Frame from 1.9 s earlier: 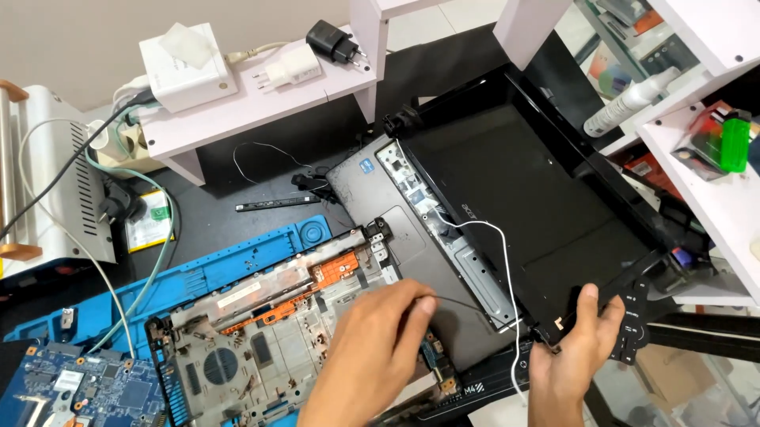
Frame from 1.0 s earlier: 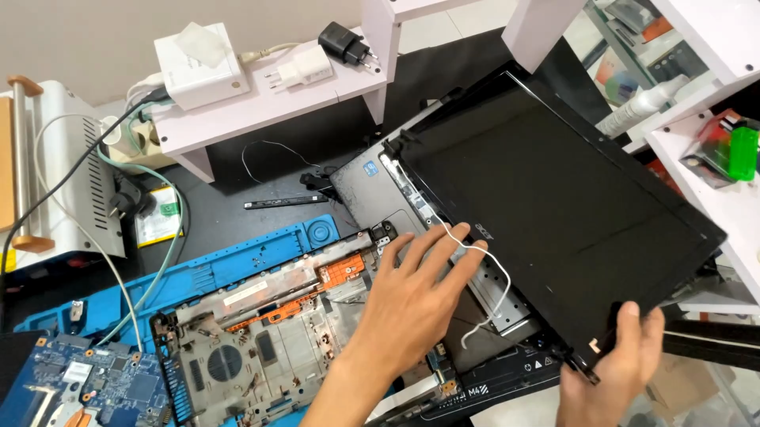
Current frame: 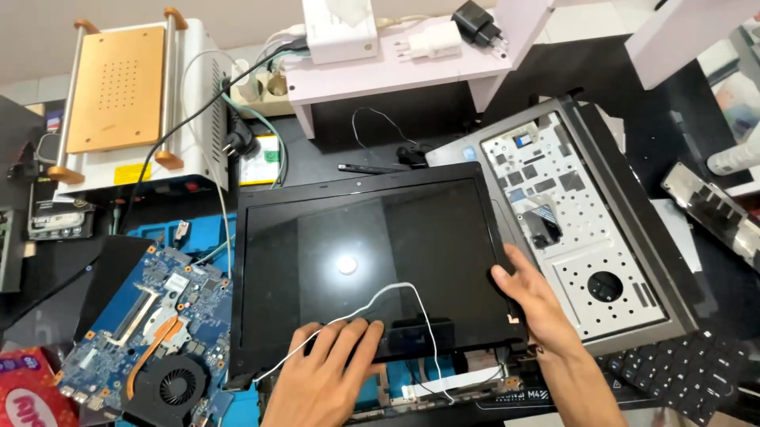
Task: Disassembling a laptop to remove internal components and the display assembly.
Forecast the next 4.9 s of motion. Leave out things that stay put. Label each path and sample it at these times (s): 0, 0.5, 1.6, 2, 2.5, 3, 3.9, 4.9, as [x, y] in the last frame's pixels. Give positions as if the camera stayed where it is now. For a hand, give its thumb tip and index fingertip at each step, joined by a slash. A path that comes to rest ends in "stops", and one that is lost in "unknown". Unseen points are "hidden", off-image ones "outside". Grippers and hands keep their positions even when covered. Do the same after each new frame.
laptop display assembly with LCD panel: [370, 273] [353, 268] [364, 268] [363, 264] [359, 266] [364, 262] [372, 265] [372, 275]
black Acer screen bezel: [382, 349] [366, 338] [374, 342] [372, 340] [373, 343] [379, 338] [382, 337] [382, 350]
left hand: [382, 367]/[372, 324] [358, 356]/[355, 318] [381, 363]/[367, 334] [376, 359]/[355, 326] [377, 369]/[349, 338] [371, 366]/[356, 329] [388, 360]/[360, 331] [327, 381]/[315, 340]
right hand: [498, 272]/[486, 249] [456, 272]/[457, 252] [408, 363]/[427, 320] [420, 358]/[426, 329] [428, 354]/[435, 321] [427, 340]/[441, 322] [441, 344]/[444, 325] [425, 369]/[434, 334]

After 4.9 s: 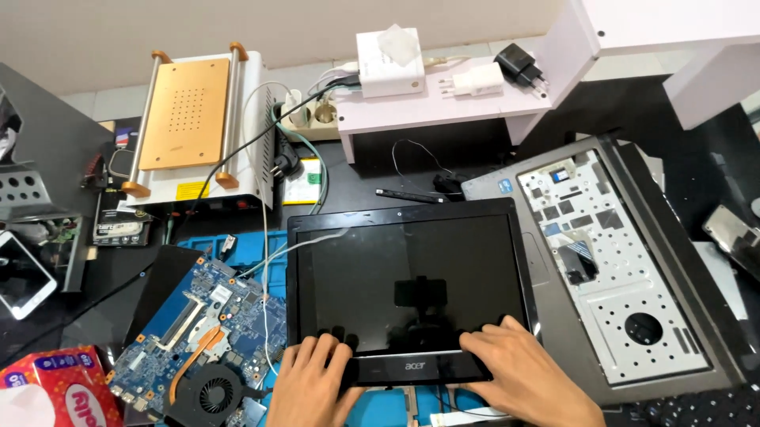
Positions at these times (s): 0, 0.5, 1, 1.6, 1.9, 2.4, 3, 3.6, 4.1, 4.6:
left hand: [357, 394]/[348, 351] [351, 394]/[336, 346] [365, 394]/[351, 353] [391, 388]/[365, 352] [406, 376]/[375, 324] [415, 222]/[397, 208] [461, 223]/[447, 208] [475, 217]/[453, 198] [494, 213]/[486, 196] [503, 212]/[494, 196]
right hand: [459, 390]/[469, 354] [472, 381]/[480, 329] [468, 382]/[491, 356] [491, 384]/[491, 355] [484, 386]/[477, 339] [475, 389]/[486, 348] [485, 396]/[489, 352] [486, 395]/[491, 353] [493, 397]/[493, 356] [496, 398]/[495, 360]

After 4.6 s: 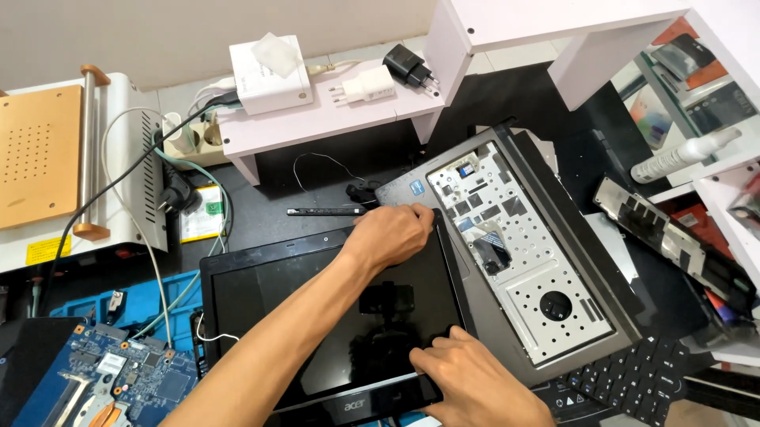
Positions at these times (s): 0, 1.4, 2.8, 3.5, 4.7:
laptop display assembly with LCD panel: [337, 320] [343, 322] [335, 331] [327, 333] [331, 324]
black Acer screen bezel: [354, 404] [355, 409] [350, 416] [347, 419] [354, 406]
left hand: [415, 221]/[405, 207] [427, 225]/[430, 199] [421, 239]/[416, 230] outside/[364, 399] outside/[374, 376]
right hand: [431, 415]/[426, 374] [422, 423]/[423, 380] outside/[415, 393] outside/[407, 385] [484, 351]/[485, 360]

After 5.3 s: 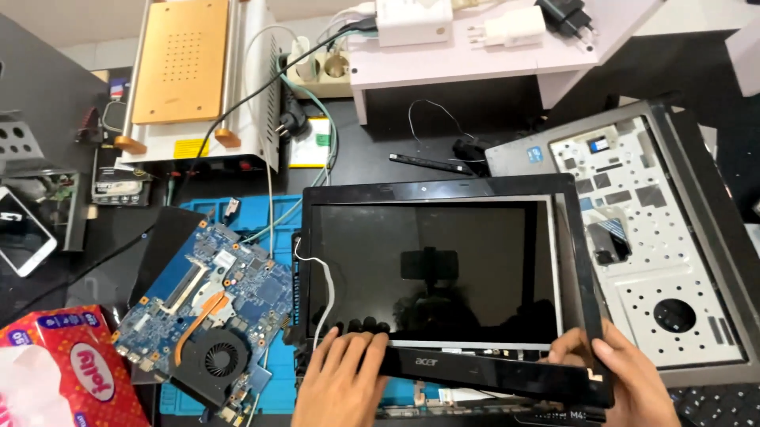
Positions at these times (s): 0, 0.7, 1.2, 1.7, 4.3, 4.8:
black Acer screen bezel: [427, 362] [419, 363] [421, 363] [460, 363] [632, 255] [632, 255]
left hand: [386, 382]/[383, 335] [364, 378]/[357, 336] [357, 374]/[355, 337] [372, 355]/[367, 318] unknown
right hand: [605, 339]/[567, 332] [485, 338]/[464, 338] [532, 400]/[513, 335] [638, 411]/[626, 378] [648, 388]/[608, 378] [547, 313]/[562, 276]

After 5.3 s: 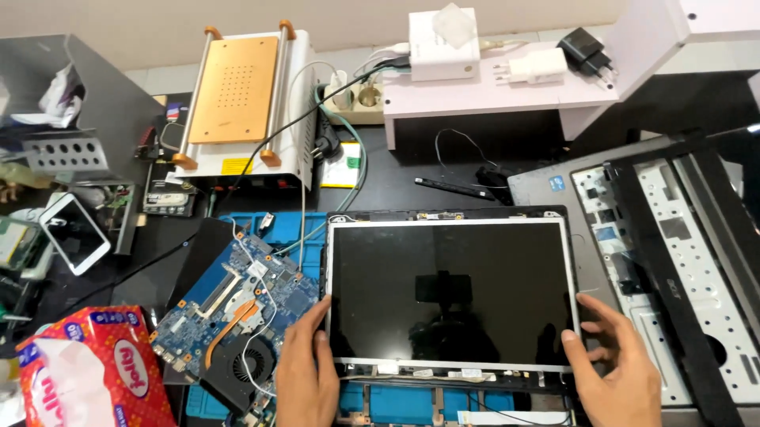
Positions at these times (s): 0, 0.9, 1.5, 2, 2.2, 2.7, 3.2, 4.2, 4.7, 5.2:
blue laptop motherboard with fan: [237, 318] [237, 318] [237, 318] [237, 318] [237, 318] [235, 312] [228, 319] [187, 289] [196, 302] [196, 302]
left hand: [317, 334]/[323, 301] [236, 371]/[237, 357] [343, 352]/[340, 323] [273, 359]/[260, 329] [267, 375]/[249, 345] [265, 385]/[214, 349] [266, 387]/[211, 352] [231, 343]/[168, 316] [245, 401]/[228, 399] outside/[221, 421]
right hand: [566, 338]/[585, 301] [449, 373]/[449, 335] [436, 376]/[436, 323] stops

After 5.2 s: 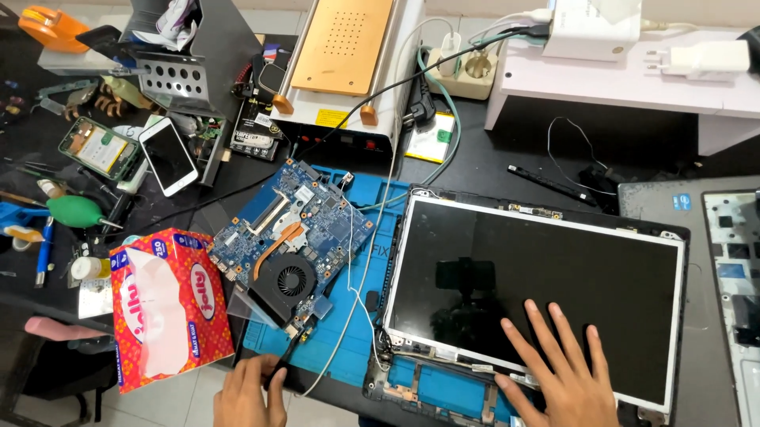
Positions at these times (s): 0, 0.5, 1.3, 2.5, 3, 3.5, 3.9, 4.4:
black-handled screwdriver: [283, 362] [270, 385] [272, 388] [255, 396] [268, 394] [282, 391] [389, 354] [447, 353]
left hand: [281, 374]/[274, 363] [256, 408]/[253, 395] [248, 405]/[255, 400] [218, 422]/[224, 419] unknown
right hand: [500, 380]/[508, 328] [499, 377]/[506, 326] [327, 401]/[320, 353] [352, 317]/[307, 325] [348, 319]/[310, 326] [382, 400]/[381, 359] [499, 381]/[491, 361] [574, 381]/[560, 374]

